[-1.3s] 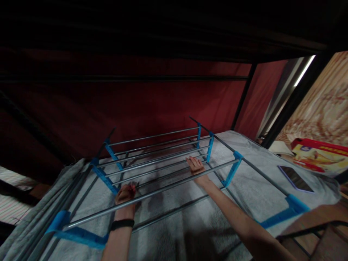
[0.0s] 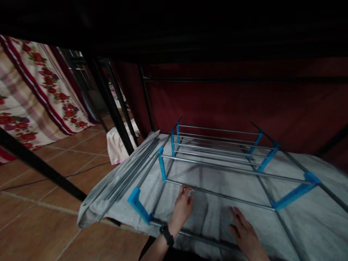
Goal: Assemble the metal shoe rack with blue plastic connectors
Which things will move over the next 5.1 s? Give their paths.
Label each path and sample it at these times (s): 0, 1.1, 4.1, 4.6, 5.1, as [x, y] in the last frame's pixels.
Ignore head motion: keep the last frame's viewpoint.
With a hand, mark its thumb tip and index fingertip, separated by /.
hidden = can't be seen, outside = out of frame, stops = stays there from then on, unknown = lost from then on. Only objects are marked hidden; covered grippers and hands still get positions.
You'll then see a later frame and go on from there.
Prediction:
gray metal rod: hidden hidden [125, 176] [114, 176] [117, 162]
left hand: [191, 199]/[194, 190] [126, 204]/[131, 195] [129, 185]/[132, 175] [122, 180]/[126, 169] [99, 192]/[101, 177]
right hand: [234, 226]/[229, 212] [227, 214]/[226, 214] unknown

